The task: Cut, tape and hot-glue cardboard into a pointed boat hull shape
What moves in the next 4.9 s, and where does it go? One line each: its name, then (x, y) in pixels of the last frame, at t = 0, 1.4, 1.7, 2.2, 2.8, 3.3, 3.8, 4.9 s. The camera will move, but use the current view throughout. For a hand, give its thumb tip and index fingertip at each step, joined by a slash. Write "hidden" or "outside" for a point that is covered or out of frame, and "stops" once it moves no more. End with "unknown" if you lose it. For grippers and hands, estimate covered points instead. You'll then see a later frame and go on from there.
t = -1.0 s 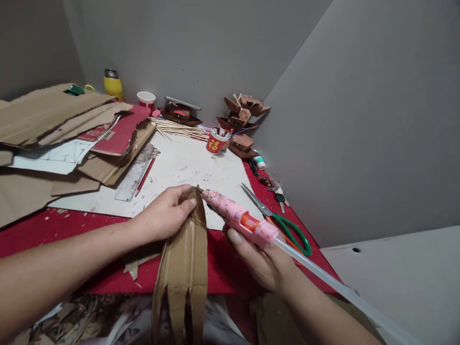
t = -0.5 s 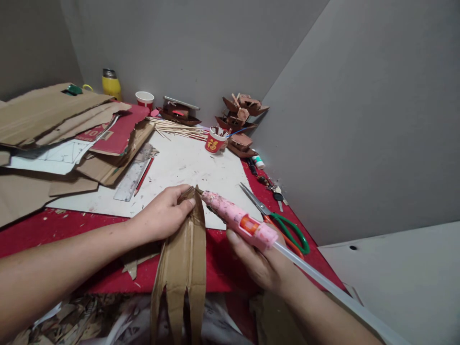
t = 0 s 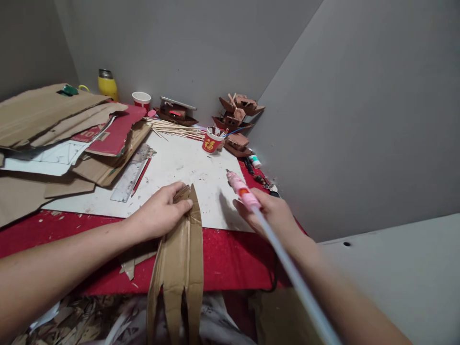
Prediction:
brown cardboard boat hull: (180, 259) (183, 269) (189, 266) (200, 254) (193, 254) (188, 261) (184, 263) (186, 265)
pink hot glue gun: (244, 194) (236, 190) stops
left hand: (195, 201)/(199, 199) (198, 210)/(202, 221) (187, 197)/(192, 205) (200, 203)/(201, 200) (195, 204)/(204, 202) (194, 202)/(201, 207) (192, 203)/(195, 211) (197, 204)/(196, 205)
right hand: (237, 204)/(236, 203) (201, 205)/(197, 211) (196, 203)/(196, 204) (203, 200)/(201, 201) (203, 201)/(198, 200) (201, 203)/(194, 203) (201, 203)/(193, 206) (201, 204)/(192, 208)

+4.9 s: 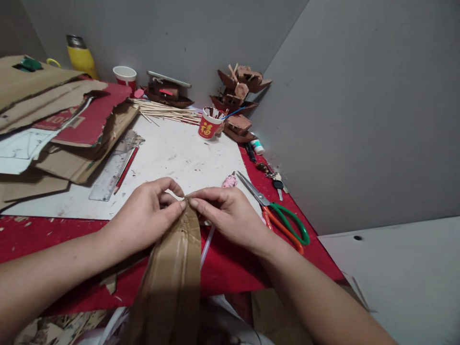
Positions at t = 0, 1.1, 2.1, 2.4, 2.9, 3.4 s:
brown cardboard boat hull: (172, 278) (165, 256) (179, 274) (174, 275) (188, 265) (193, 241)
left hand: (187, 203)/(187, 204) (177, 183)/(183, 183) (175, 195)/(182, 194) (175, 193)/(176, 203) (170, 182)/(172, 188) (152, 146)/(156, 166)
right hand: (191, 203)/(181, 207) (192, 190)/(184, 179) (184, 194)/(174, 196) (183, 196)/(175, 201) (180, 215)/(184, 224) (193, 191)/(190, 198)

